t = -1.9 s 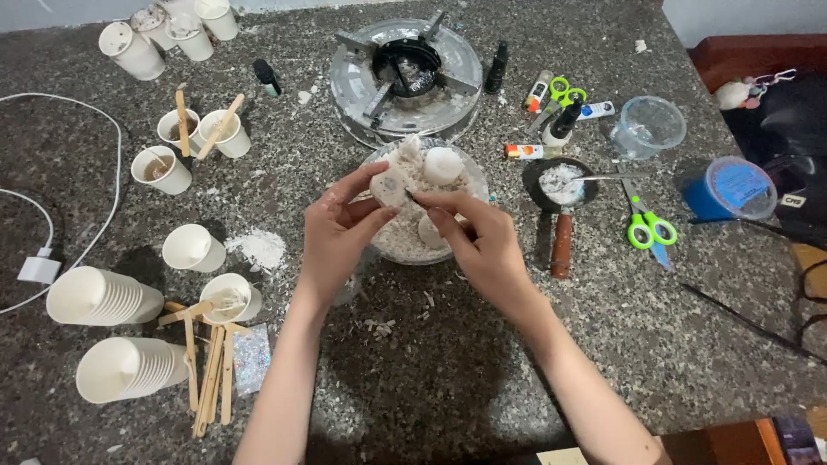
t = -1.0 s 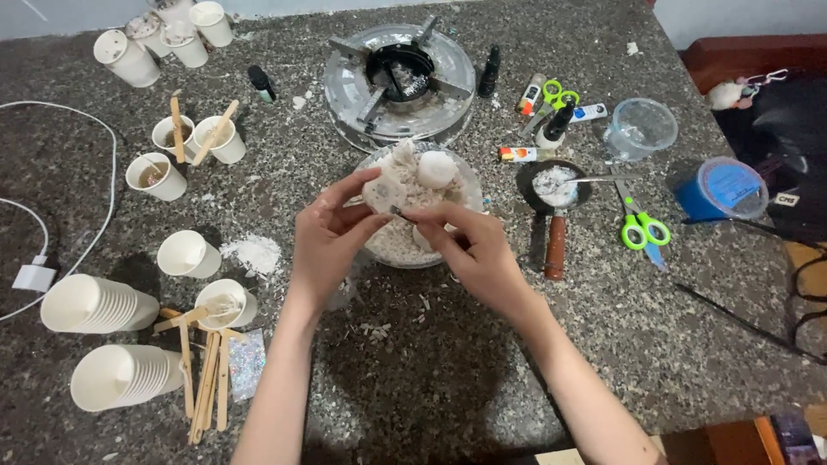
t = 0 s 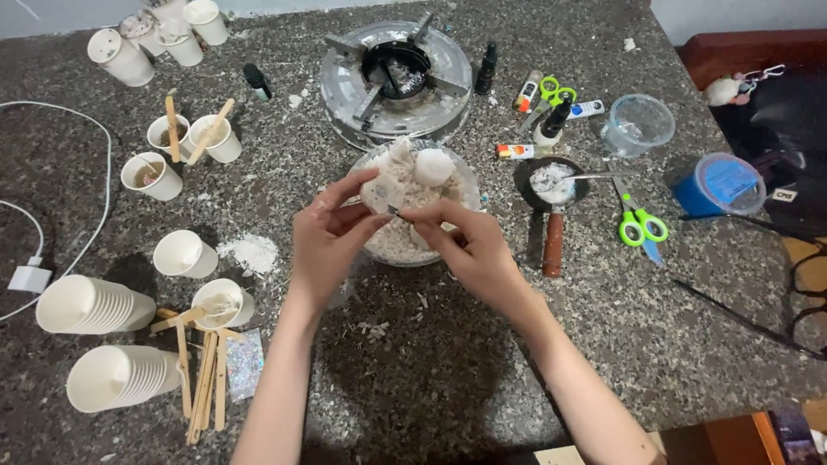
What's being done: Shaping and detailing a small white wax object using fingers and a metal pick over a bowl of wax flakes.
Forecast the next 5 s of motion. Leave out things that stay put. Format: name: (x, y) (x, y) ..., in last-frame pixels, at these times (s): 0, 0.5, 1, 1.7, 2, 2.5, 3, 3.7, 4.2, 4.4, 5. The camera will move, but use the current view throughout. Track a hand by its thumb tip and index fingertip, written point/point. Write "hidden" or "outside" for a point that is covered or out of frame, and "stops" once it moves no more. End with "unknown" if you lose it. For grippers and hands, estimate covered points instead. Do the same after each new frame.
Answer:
small white wax piece with glitter: (381, 194) (381, 194) (385, 197) (376, 190) (377, 190) (397, 202) (375, 192) stops
metal pick: (399, 213) (399, 213) (454, 177) (409, 211) (403, 211) (434, 183) (398, 213) (400, 213) (410, 203) (405, 207) (400, 211)
left hand: (389, 220)/(374, 173) (387, 220)/(375, 173) (396, 224)/(376, 175) (388, 217)/(367, 166) (386, 216)/(369, 168) (400, 223)/(392, 177) (379, 211)/(369, 165) (383, 214)/(377, 172) (384, 210)/(368, 162) (381, 208)/(373, 166) (382, 211)/(369, 170)
right hand: (418, 215)/(399, 213) (419, 214)/(400, 208) (468, 187)/(450, 168) (422, 219)/(409, 197) (422, 218)/(403, 206) (454, 194)/(437, 184) (422, 219)/(400, 212) (419, 218)/(402, 213) (428, 213)/(409, 201) (423, 219)/(406, 205) (424, 225)/(406, 217)

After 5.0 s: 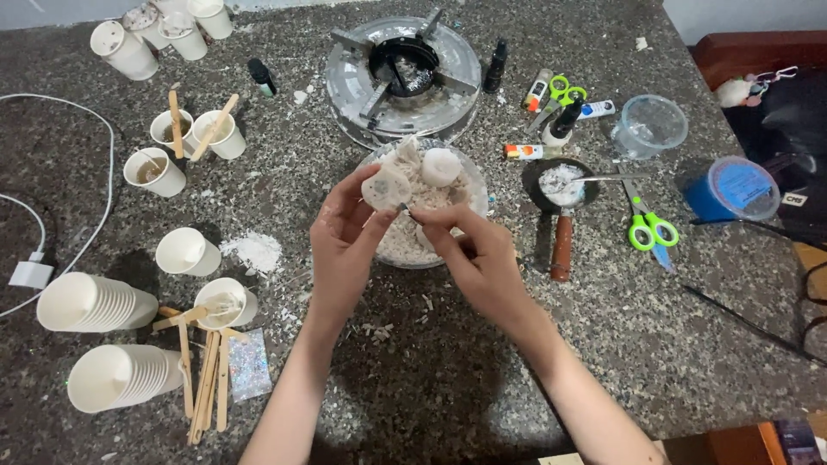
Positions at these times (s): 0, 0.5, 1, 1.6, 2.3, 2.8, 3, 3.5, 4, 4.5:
small white wax piece with glitter: (385, 190) (387, 193) (388, 193) (389, 194) (390, 195) (383, 191) (387, 193) (388, 191) (386, 187) (404, 205)
metal pick: (408, 211) (407, 213) (411, 213) (415, 208) (415, 207) (413, 217) (414, 211) (417, 207) (429, 203) (433, 206)
left hand: (390, 211)/(378, 168) (393, 214)/(379, 168) (396, 214)/(381, 171) (394, 215)/(380, 171) (395, 215)/(381, 171) (391, 211)/(374, 165) (393, 214)/(379, 168) (396, 213)/(378, 168) (396, 211)/(377, 164) (418, 228)/(400, 182)
right hand: (433, 225)/(414, 216) (430, 227)/(413, 217) (432, 225)/(413, 216) (436, 219)/(419, 211) (434, 217)/(417, 209) (430, 227)/(414, 216) (435, 220)/(416, 212) (436, 218)/(419, 203) (451, 204)/(427, 198) (446, 210)/(429, 208)

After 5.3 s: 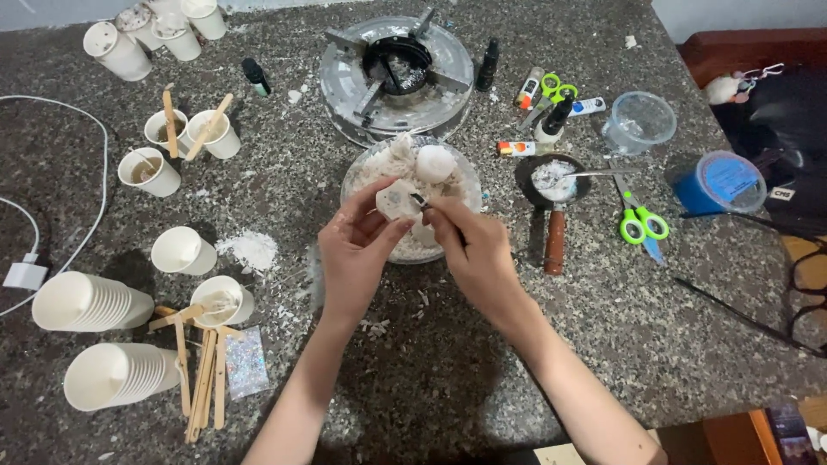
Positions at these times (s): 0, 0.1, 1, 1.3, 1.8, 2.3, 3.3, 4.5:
small white wax piece with glitter: (398, 201) (398, 201) (371, 189) (379, 192) (385, 189) (371, 209) (376, 218) (365, 209)
metal pick: (421, 203) (419, 204) (421, 197) (421, 200) (420, 206) (386, 234) (403, 216) (390, 224)
left hand: (415, 222)/(395, 179) (413, 221)/(393, 179) (391, 210)/(358, 170) (400, 213)/(372, 167) (379, 206)/(379, 163) (359, 210)/(371, 187) (364, 222)/(377, 200) (359, 218)/(361, 190)
right hand: (434, 209)/(421, 206) (433, 209)/(418, 209) (428, 208)/(429, 195) (428, 207)/(418, 183) (430, 213)/(418, 183) (400, 236)/(392, 239) (416, 229)/(408, 224) (405, 237)/(399, 233)

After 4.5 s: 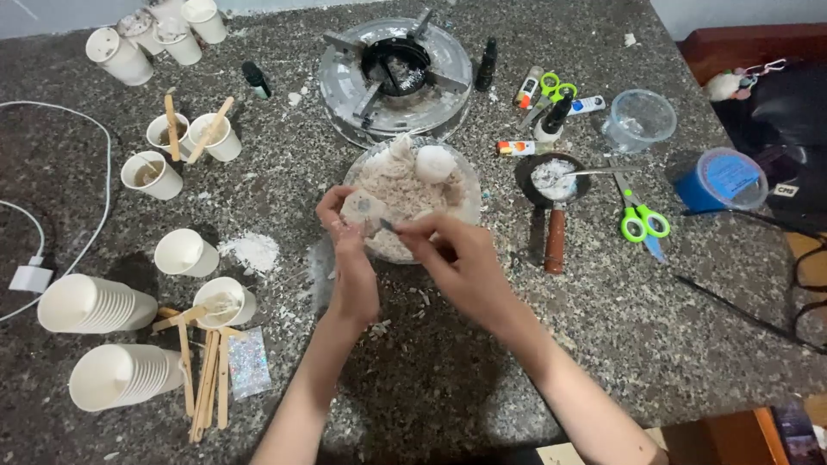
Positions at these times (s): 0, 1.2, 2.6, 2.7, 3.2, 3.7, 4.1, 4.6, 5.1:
small white wax piece with glitter: (363, 211) (366, 213) (376, 220) (374, 215) (367, 216) (374, 218) (372, 217) (380, 224) (380, 221)
metal pick: (389, 226) (383, 236) (410, 212) (395, 233) (385, 232) (399, 222) (389, 228) (436, 197) (389, 232)
left hand: (357, 220)/(360, 192) (361, 225)/(356, 192) (366, 230)/(371, 201) (368, 228)/(367, 201) (359, 223)/(363, 212) (364, 225)/(364, 202) (368, 225)/(368, 201) (371, 232)/(381, 211) (364, 236)/(368, 210)
right hand: (404, 239)/(398, 235) (399, 241)/(391, 243) (429, 220)/(415, 216) (409, 241)/(403, 236) (403, 237)/(392, 236) (412, 235)/(405, 229) (406, 234)/(393, 230) (443, 210)/(433, 202) (405, 235)/(395, 241)

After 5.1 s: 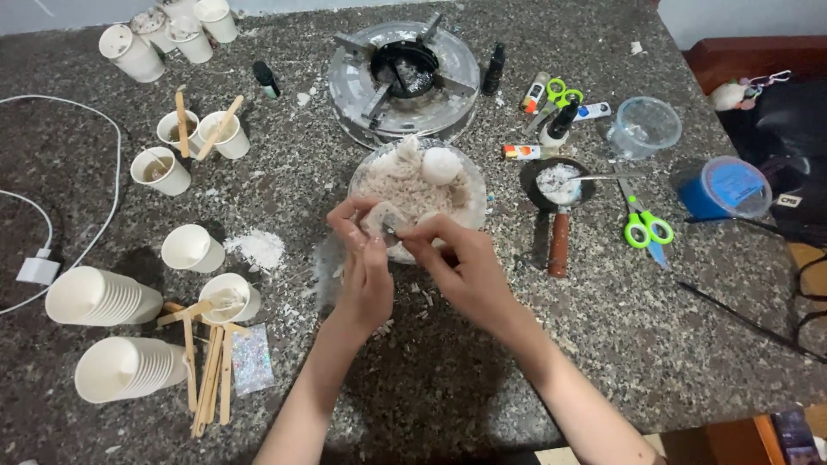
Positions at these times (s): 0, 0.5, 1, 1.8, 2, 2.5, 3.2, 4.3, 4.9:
small white wax piece with glitter: (384, 221) (382, 218) (367, 208) (374, 216) (368, 215) (370, 212) (368, 198) (372, 115) (369, 114)
metal pick: (393, 231) (389, 226) (410, 214) (406, 218) (415, 207) (387, 232) (415, 215) (392, 132) (397, 115)
left hand: (368, 235)/(373, 210) (373, 233)/(383, 215) (364, 220)/(362, 193) (365, 226)/(370, 197) (355, 224)/(363, 195) (362, 225)/(367, 197) (377, 208)/(366, 182) (345, 107)/(387, 110) (343, 93)/(380, 104)
right hand: (408, 235)/(399, 241) (408, 233)/(394, 233) (423, 225)/(413, 214) (419, 232)/(409, 228) (429, 220)/(421, 214) (406, 238)/(396, 236) (430, 215)/(405, 210) (395, 142)/(382, 99) (416, 130)/(395, 108)

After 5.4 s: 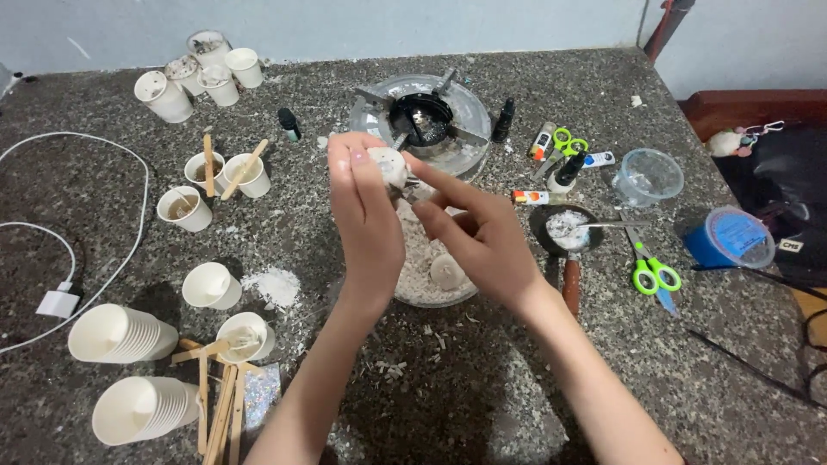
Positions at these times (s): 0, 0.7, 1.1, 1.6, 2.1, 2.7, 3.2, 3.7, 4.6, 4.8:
metal pick: (413, 185) (414, 189) (412, 196) (414, 196) (417, 187) (419, 178) (404, 198) (402, 206) (397, 193) (408, 196)
left hand: (354, 148)/(390, 152) (358, 151)/(386, 175) (357, 149)/(389, 168) (355, 153)/(385, 174) (357, 155)/(386, 177) (359, 157)/(394, 174) (342, 154)/(372, 172) (340, 156)/(373, 167) (342, 164)/(374, 164) (356, 157)/(392, 164)
right hand: (421, 205)/(409, 163) (420, 204)/(406, 160) (415, 211)/(403, 161) (424, 209)/(408, 162) (427, 198)/(411, 160) (430, 190)/(415, 159) (412, 210)/(400, 160) (412, 214)/(400, 156) (411, 205)/(399, 163) (417, 208)/(404, 163)

